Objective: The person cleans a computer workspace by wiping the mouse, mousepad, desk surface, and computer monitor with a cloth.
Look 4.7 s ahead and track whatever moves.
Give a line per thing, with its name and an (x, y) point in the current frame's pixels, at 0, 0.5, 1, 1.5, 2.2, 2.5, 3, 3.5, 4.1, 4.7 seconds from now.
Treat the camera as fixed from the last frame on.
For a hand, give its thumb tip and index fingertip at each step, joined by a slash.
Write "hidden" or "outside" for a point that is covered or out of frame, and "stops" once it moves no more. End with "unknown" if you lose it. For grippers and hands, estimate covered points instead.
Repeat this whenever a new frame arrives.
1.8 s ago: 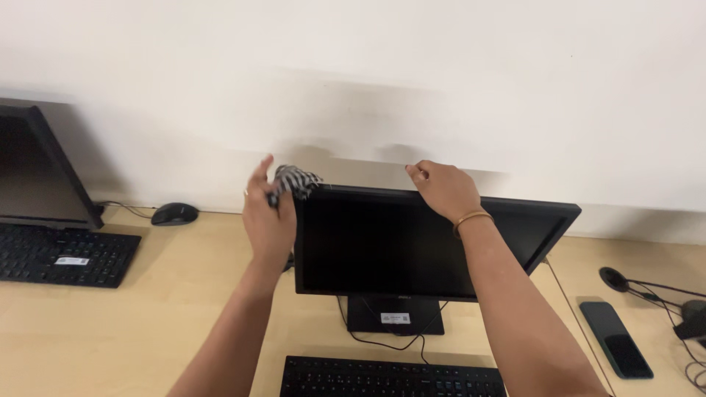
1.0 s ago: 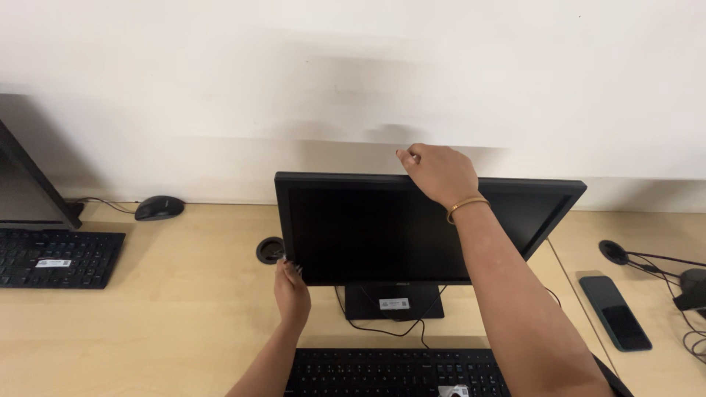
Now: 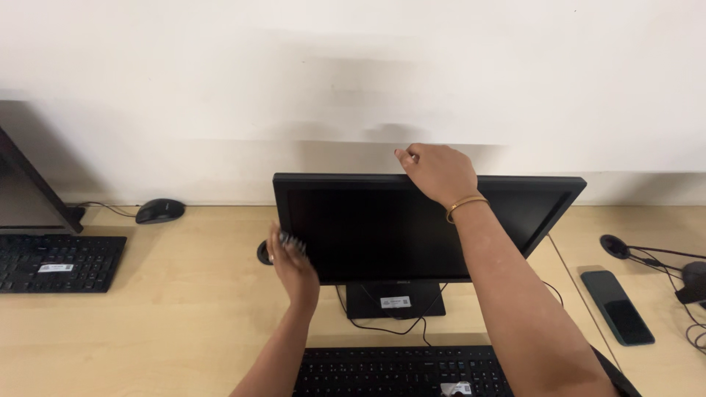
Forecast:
black-and-white checkered cloth: (291, 244) (326, 245) (315, 198) (317, 269) (361, 262) (437, 232) (336, 222) (372, 237) (396, 233) (333, 218)
left hand: (288, 240)/(278, 224) (354, 258)/(359, 235) (345, 210)/(355, 185) (335, 288)/(360, 274) (378, 227)/(373, 216) (341, 150)/(336, 148) (353, 158)/(337, 172) (356, 160)/(338, 176) (356, 161)/(336, 177) (352, 161)/(332, 180)
right hand: (400, 152)/(411, 168) (400, 154)/(411, 170) (400, 155)/(411, 171) (399, 156)/(413, 177) (357, 288)/(365, 265) (460, 235)/(473, 224) (339, 229)/(340, 209) (391, 248)/(382, 219) (426, 245)/(426, 221) (307, 237)/(326, 210)

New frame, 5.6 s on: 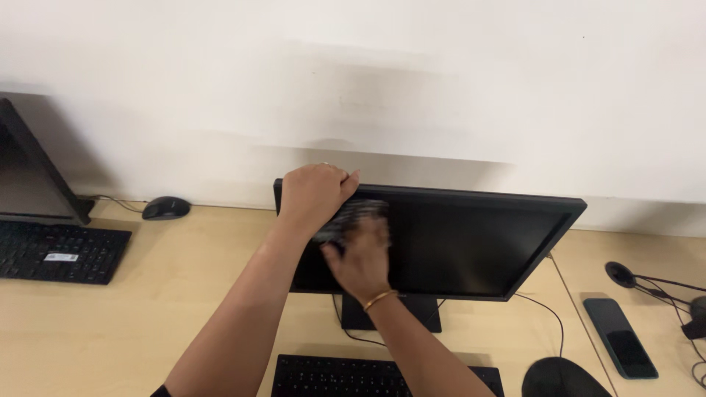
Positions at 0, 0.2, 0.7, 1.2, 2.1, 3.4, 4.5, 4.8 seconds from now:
black-and-white checkered cloth: (353, 221) (329, 258) (476, 291) (359, 298) (526, 216) (375, 191) (365, 186) (429, 191)
right hand: (327, 250)/(351, 236) (319, 285)/(326, 257) (446, 290)/(477, 292) (357, 318)/(368, 289) (541, 217)/(561, 204) (391, 184)/(398, 192) (371, 181)/(378, 188) (449, 187)/(458, 194)

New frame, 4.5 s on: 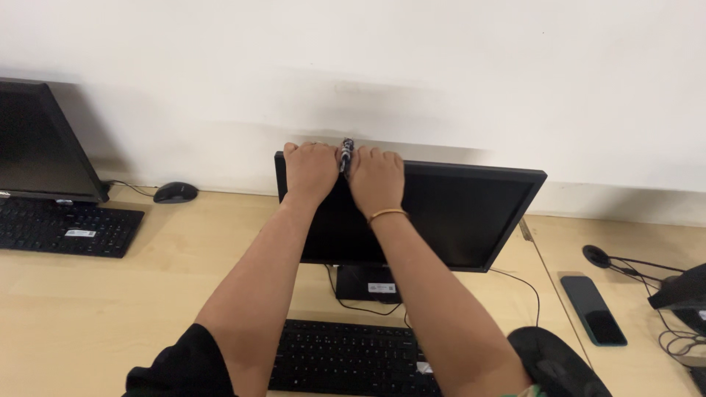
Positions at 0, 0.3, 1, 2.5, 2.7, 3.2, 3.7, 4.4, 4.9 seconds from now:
black-and-white checkered cloth: (350, 157) (405, 164) (379, 162) (435, 161) (508, 169) (372, 160) (489, 170) (385, 164) (502, 167)
right hand: (355, 151)/(362, 159) (422, 160)/(430, 167) (394, 159)/(400, 168) (431, 167)/(442, 167) (507, 170)/(516, 165) (369, 166)/(377, 151) (487, 166)/(494, 166) (382, 164)/(392, 155) (503, 161)/(509, 171)

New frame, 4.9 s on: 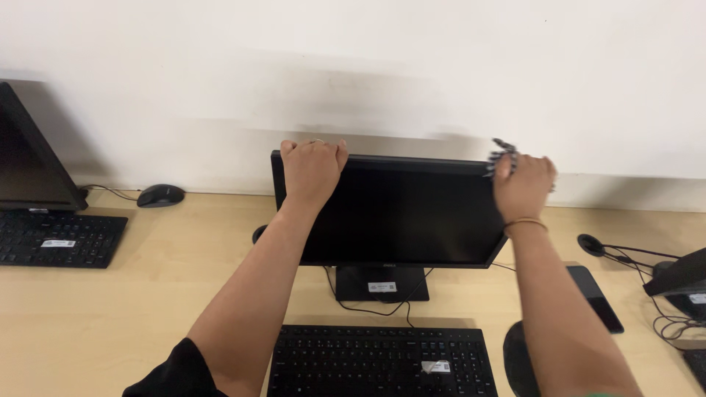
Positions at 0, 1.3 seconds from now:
black-and-white checkered cloth: (505, 161) (486, 263)
right hand: (506, 155)/(512, 165) (506, 262)/(491, 254)

